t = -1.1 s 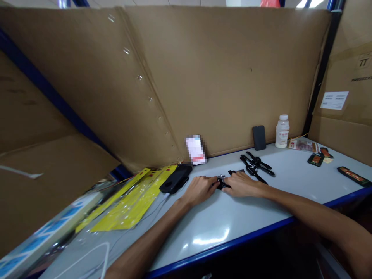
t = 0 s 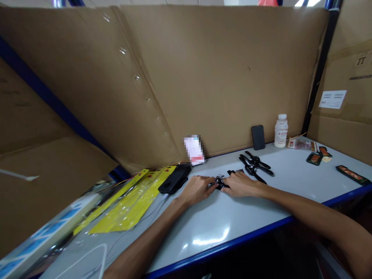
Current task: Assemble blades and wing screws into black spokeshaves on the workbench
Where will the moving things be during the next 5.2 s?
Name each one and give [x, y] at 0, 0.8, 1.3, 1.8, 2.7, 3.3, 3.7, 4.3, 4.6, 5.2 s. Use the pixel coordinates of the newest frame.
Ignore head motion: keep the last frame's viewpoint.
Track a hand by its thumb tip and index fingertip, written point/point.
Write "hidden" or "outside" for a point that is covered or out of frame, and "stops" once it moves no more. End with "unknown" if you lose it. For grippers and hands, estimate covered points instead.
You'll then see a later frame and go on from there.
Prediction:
black spokeshave: [221, 183] [221, 184] [221, 184] [220, 183] [221, 181] [225, 179] [228, 175] stops
black spokeshave: [251, 169] [251, 169] [251, 169] [251, 169] [251, 169] [251, 169] [251, 169] [251, 169] [247, 165] [236, 159]
left hand: [216, 185]/[215, 186] [212, 186]/[220, 178] [218, 181]/[214, 189] [214, 183]/[216, 181] [213, 184]/[218, 178] [208, 182]/[209, 183] [209, 183]/[211, 184] [207, 177]/[209, 177] [211, 182]/[215, 184] [216, 184]/[219, 186]
right hand: [223, 189]/[227, 186] [223, 189]/[227, 186] [223, 189]/[227, 186] [223, 189]/[227, 187] [224, 186]/[226, 182] [229, 186]/[235, 183] [245, 157]/[250, 160] [257, 178]/[260, 178] [253, 174]/[256, 175] [239, 166]/[244, 171]

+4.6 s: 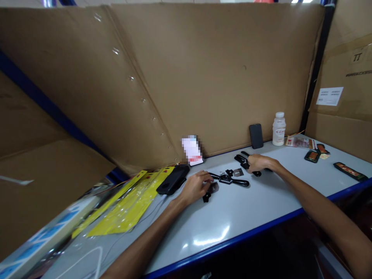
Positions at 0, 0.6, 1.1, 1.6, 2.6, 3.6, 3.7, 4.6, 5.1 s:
black spokeshave: [245, 164] [234, 158] [225, 174] [222, 179] stops
left hand: [209, 182]/[214, 184] [214, 184]/[217, 185] [201, 171]/[204, 171] [196, 151]/[197, 151] [192, 144]/[185, 135] [194, 145]/[185, 137] [194, 145]/[186, 137] [196, 161]/[189, 159] [198, 161]/[188, 159]
right hand: [251, 173]/[254, 173] [238, 166]/[243, 170] [232, 179]/[238, 186] [229, 184]/[236, 188] stops

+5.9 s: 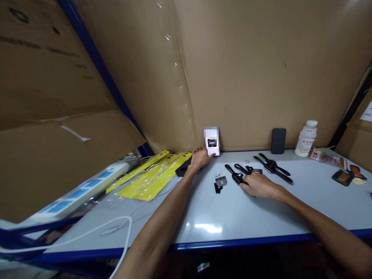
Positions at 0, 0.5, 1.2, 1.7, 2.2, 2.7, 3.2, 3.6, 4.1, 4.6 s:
left hand: [214, 154]/[206, 150] [214, 154]/[206, 149] [214, 154]/[206, 150] [215, 153]/[206, 149] [215, 154]/[206, 149] [215, 154]/[206, 149] [218, 151]/[205, 149] [217, 152]/[206, 150] [217, 151]/[206, 149] [238, 171]/[233, 173]

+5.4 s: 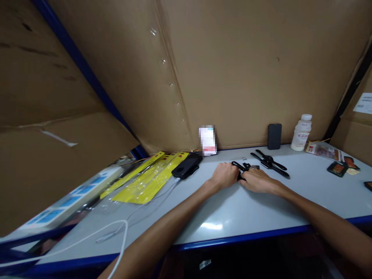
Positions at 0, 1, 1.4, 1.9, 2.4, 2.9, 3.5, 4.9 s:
black spokeshave: [239, 177] [238, 177] [238, 177] [239, 177] [238, 177] [237, 176] [237, 176] [235, 165]
left hand: [235, 173]/[234, 176] [236, 174]/[233, 175] [233, 172]/[235, 171] [235, 175]/[237, 178] [235, 174]/[231, 178] [234, 174]/[234, 173] [235, 176]/[233, 169] [232, 168]/[229, 169]
right hand: [241, 180]/[244, 182] [240, 182]/[244, 184] [240, 182]/[245, 184] [240, 182]/[243, 184] [240, 182]/[244, 184] [240, 182]/[244, 184] [240, 181]/[244, 184] [238, 169]/[239, 172]

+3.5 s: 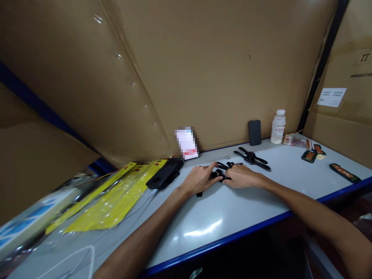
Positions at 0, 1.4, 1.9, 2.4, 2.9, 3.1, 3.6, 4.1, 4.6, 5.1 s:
black spokeshave: [221, 176] [219, 166] stops
left hand: [219, 176]/[217, 170] [215, 169]/[213, 170] [213, 168]/[212, 169] [212, 166]/[213, 166] [212, 164]/[211, 167] [211, 167]/[212, 164] [211, 165]/[211, 168] [212, 164]/[211, 168] [214, 165]/[212, 169] [214, 168]/[214, 167]
right hand: [225, 181]/[229, 183] [222, 169]/[224, 172] stops

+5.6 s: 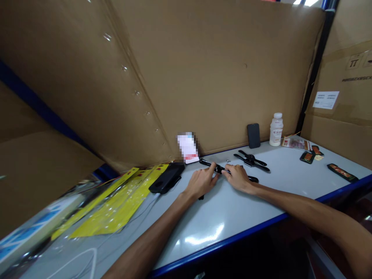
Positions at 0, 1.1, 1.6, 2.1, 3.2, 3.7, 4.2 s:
black spokeshave: [219, 168] [221, 159] [237, 157] [235, 163] stops
left hand: [217, 173]/[215, 170] [212, 177]/[214, 176] [213, 177]/[214, 178] [211, 176]/[218, 175] [214, 176]/[219, 177] [205, 171]/[210, 171] [203, 169]/[208, 168]
right hand: [223, 171]/[223, 173] [228, 160]/[230, 165] [240, 159]/[242, 161] [250, 147]/[252, 149] [258, 159]/[261, 157] [258, 168]/[259, 166] [252, 166]/[257, 165]

